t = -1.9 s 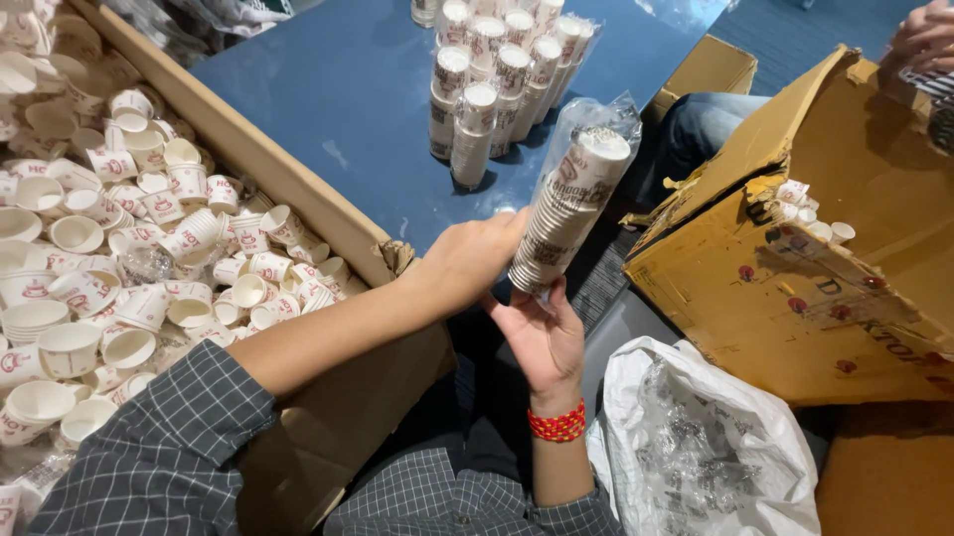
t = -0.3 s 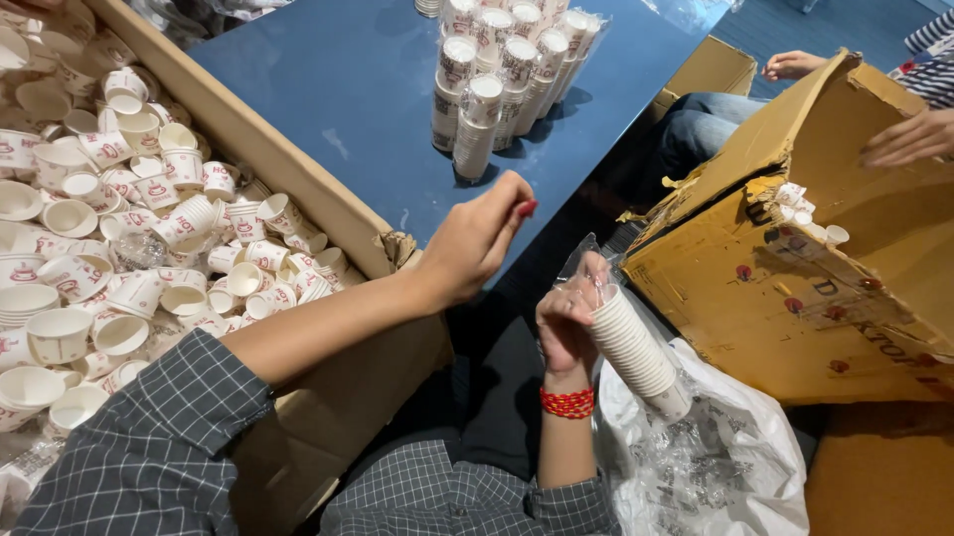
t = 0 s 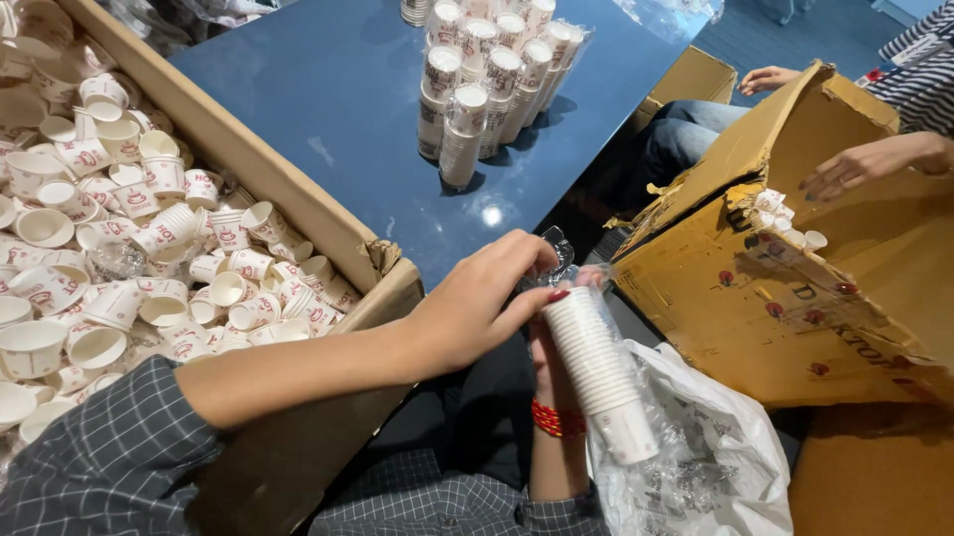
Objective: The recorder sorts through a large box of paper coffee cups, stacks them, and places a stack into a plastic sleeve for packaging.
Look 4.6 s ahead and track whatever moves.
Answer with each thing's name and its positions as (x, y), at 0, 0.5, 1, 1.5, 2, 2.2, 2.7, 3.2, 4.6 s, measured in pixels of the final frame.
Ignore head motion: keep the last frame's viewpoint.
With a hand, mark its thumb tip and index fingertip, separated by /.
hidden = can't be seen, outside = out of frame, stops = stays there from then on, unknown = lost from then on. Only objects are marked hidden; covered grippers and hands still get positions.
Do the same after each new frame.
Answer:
sleeved stack of paper cups: (599, 372) (516, 405) (527, 417) (514, 435) (510, 399) (509, 401) (495, 432) (483, 439) (519, 287)
left hand: (555, 295)/(546, 275) (480, 349)/(492, 323) (477, 372)/(487, 366) (470, 371)/(484, 370) (468, 347)/(483, 340) (469, 348)/(483, 338) (475, 373)/(480, 350) (475, 374)/(474, 356) (446, 284)/(460, 289)
right hand: (599, 276)/(583, 279) (534, 288)/(519, 298) (509, 310)/(492, 318) (517, 308)/(509, 315) (537, 321)/(505, 297) (549, 328)/(497, 304) (521, 325)/(514, 360) (504, 331)/(491, 331) (457, 330)/(494, 270)

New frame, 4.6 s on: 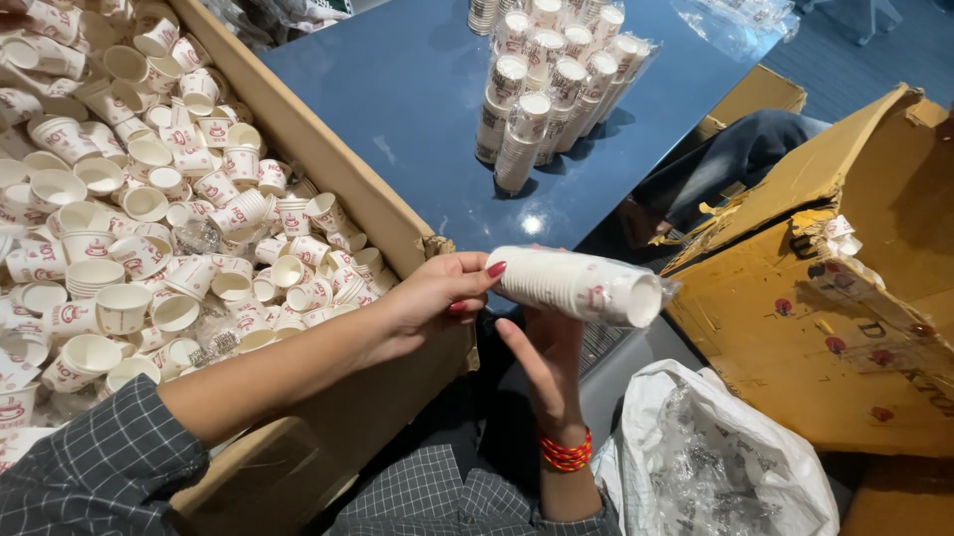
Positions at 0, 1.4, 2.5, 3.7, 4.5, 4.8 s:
sleeved stack of paper cups: (574, 284) (558, 122) stops
left hand: (502, 275)/(514, 282) (401, 213)/(429, 221) outside (188, 375)/(149, 362) (221, 377)/(176, 359) (227, 385)/(166, 348)
right hand: (509, 322)/(549, 265) (551, 222)/(592, 185) (556, 234)/(558, 211) (275, 300)/(219, 271) (289, 305)/(257, 297) (315, 330)/(272, 315)

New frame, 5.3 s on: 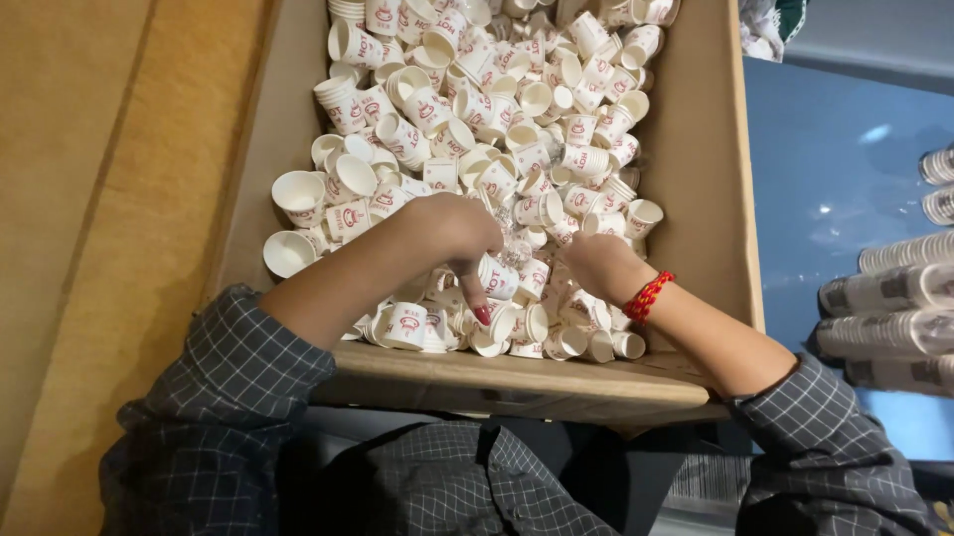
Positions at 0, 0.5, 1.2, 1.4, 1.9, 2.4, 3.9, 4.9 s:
stack of nested paper cups: (496, 278) (531, 180) (528, 211) (499, 212) (487, 232) (503, 217) (496, 228) (503, 176)
left hand: (467, 312)/(474, 262) (486, 207)/(532, 177) (507, 251)/(529, 174) (482, 244)/(509, 194) (465, 227)/(482, 224) (484, 214)/(506, 190) (469, 241)/(506, 206) (476, 198)/(537, 158)
right hand: (580, 266)/(577, 262) (554, 232)/(541, 187) (565, 204)/(575, 165) (606, 202)/(596, 179) (611, 291)/(614, 267) (581, 243)/(576, 219) (543, 278)/(521, 259) (536, 217)/(518, 225)

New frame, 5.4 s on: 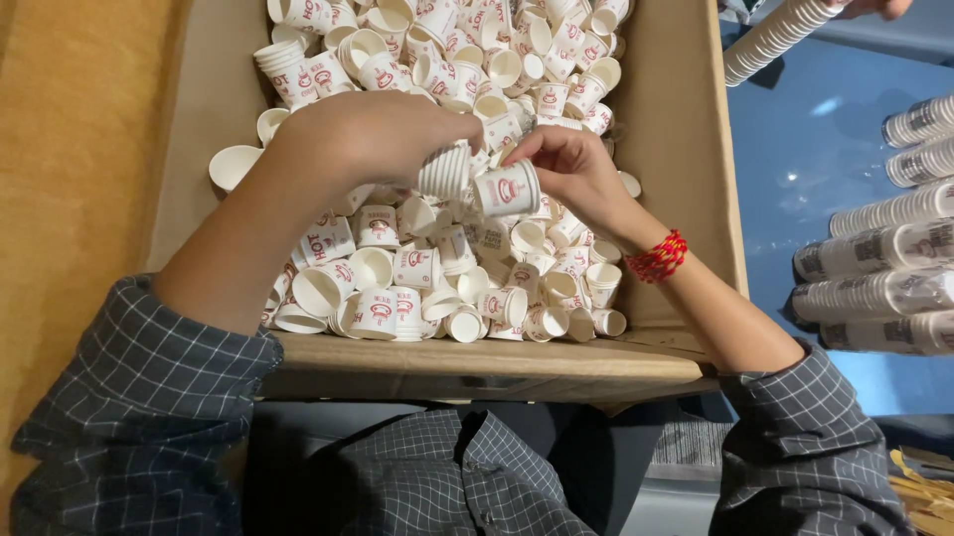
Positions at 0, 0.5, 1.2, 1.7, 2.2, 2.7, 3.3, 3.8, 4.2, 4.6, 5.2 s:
stack of nested paper cups: (443, 170) (478, 185) (488, 187) (483, 183) (457, 189) (517, 199) (468, 189) (470, 186) (493, 187) (504, 205) (507, 242)
left hand: (426, 166)/(474, 140) (442, 212)/(527, 151) (443, 191)/(519, 141) (442, 210)/(525, 145) (413, 177)/(474, 156) (464, 236)/(562, 153) (421, 214)/(482, 156) (426, 219)/(477, 139) (430, 217)/(520, 127) (444, 249)/(549, 159) (448, 288)/(551, 197)
right hand: (518, 175)/(513, 166) (516, 191)/(492, 185) (540, 175)/(533, 170) (523, 182)/(511, 187) (535, 243)/(526, 237) (554, 183)/(555, 166) (521, 285)/(506, 268) (539, 190)/(543, 200) (539, 177)/(539, 184) (559, 137)/(557, 172) (530, 232)/(518, 224)

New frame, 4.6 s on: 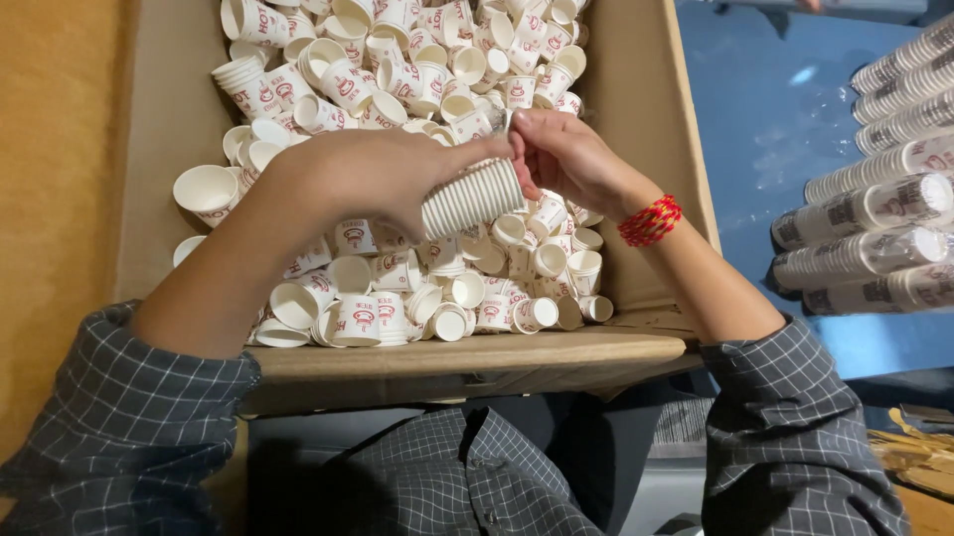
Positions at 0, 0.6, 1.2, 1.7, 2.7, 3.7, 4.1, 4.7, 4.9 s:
stack of nested paper cups: (468, 198) (476, 233) (425, 207) (452, 144) (944, 417) outside (875, 384) (817, 360) (818, 362)
white paper cup with red print: hidden hidden hidden hidden (848, 356) (890, 315) (856, 162) hidden hidden
left hand: (410, 248)/(510, 147) (418, 287)/(515, 185) (359, 251)/(440, 158) (409, 188)/(452, 65) (852, 390)/(908, 350) (901, 365)/(909, 312) (873, 222)/(916, 91) (481, 192)/(493, 145) (455, 238)/(479, 176)
right hand: (520, 123)/(521, 159) (506, 222)/(493, 215) (491, 152)/(500, 172) (511, 126)/(497, 156) (725, 366)/(733, 357) (767, 344)/(822, 334) (751, 336)/(796, 338) (743, 323)/(809, 322) (743, 323)/(806, 321)

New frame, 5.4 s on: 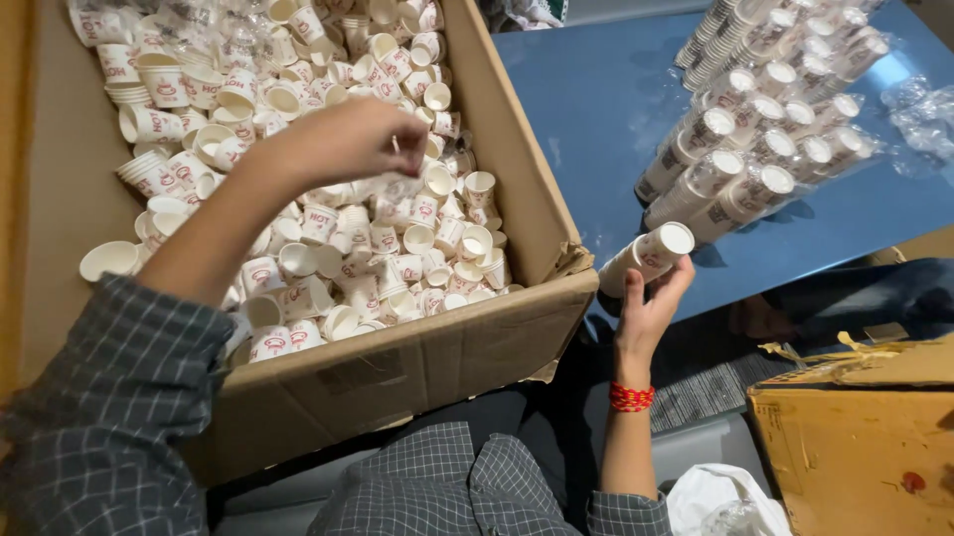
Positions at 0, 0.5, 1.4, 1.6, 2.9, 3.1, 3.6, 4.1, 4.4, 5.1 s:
stack of nested paper cups: (644, 259) (731, 251) (731, 251) (731, 251) (731, 251) (731, 251) (778, 258) (797, 408) (920, 534) outside
clear printed plastic sleeve: (391, 191) (609, 405) (616, 477) (623, 472) (758, 218) (757, 240) (704, 258) (726, 376) (633, 445) (608, 471)
left hand: (410, 175)/(406, 173) (582, 500)/(600, 474) (603, 386)/(605, 367) (600, 396)/(590, 383) (639, 221)/(628, 216) (655, 245)/(640, 233) (629, 272)/(623, 261) (642, 304)/(632, 313) (641, 316)/(628, 325) (672, 353)/(649, 364)
right hand: (630, 273)/(669, 252) (637, 351)/(627, 304) (625, 384)/(610, 383) (623, 375)/(620, 376) (674, 253)/(668, 244) (687, 276)/(682, 264) (683, 284)/(681, 281) (669, 327)/(668, 322) (704, 344)/(668, 339) (674, 443)/(644, 397)

